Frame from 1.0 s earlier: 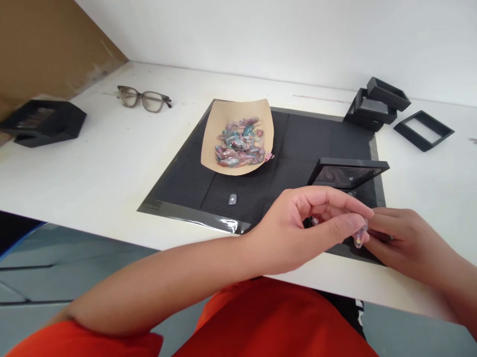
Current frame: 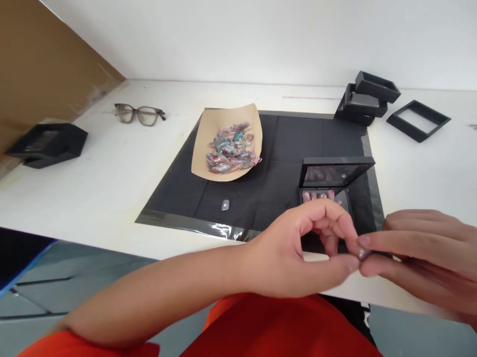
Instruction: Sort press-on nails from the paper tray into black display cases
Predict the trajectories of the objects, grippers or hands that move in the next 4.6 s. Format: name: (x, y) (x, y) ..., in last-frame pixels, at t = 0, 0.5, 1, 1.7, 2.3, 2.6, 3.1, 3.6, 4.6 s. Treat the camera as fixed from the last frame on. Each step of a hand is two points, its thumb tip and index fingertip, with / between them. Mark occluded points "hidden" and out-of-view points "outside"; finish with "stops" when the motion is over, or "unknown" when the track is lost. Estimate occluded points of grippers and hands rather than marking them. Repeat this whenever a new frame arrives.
mauve glitter press-on nail: (363, 254) (362, 261) (362, 268) (343, 227) (342, 224) (342, 224) (342, 224) (342, 224) hidden
black hinged display case with pink nails: (329, 192) (329, 192) (329, 192) (329, 192) (329, 192) (329, 192) (329, 192) (330, 204) (341, 213)
left hand: (369, 287)/(350, 246) (378, 302)/(375, 239) (382, 291)/(357, 226) (343, 170)/(298, 214) (357, 168)/(298, 220) (370, 191)/(307, 235) (315, 181)/(309, 149) (303, 176)/(315, 166) (339, 248)/(352, 223)
right hand: (361, 258)/(354, 252) (354, 285)/(371, 281) (357, 274)/(350, 254) (342, 234)/(337, 221) (342, 235)/(336, 217) (351, 219)/(335, 211) (355, 211)/(343, 201) (366, 212)/(351, 209) (344, 245)/(363, 254)

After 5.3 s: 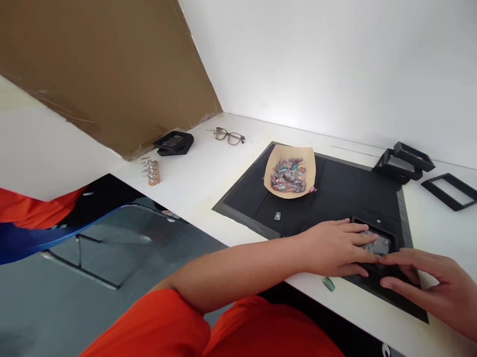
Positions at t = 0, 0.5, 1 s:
left hand: (368, 274)/(378, 259) (364, 259)/(371, 234) (361, 249)/(368, 217)
right hand: (382, 278)/(379, 269) (386, 270)/(387, 271) (388, 261)/(393, 264)

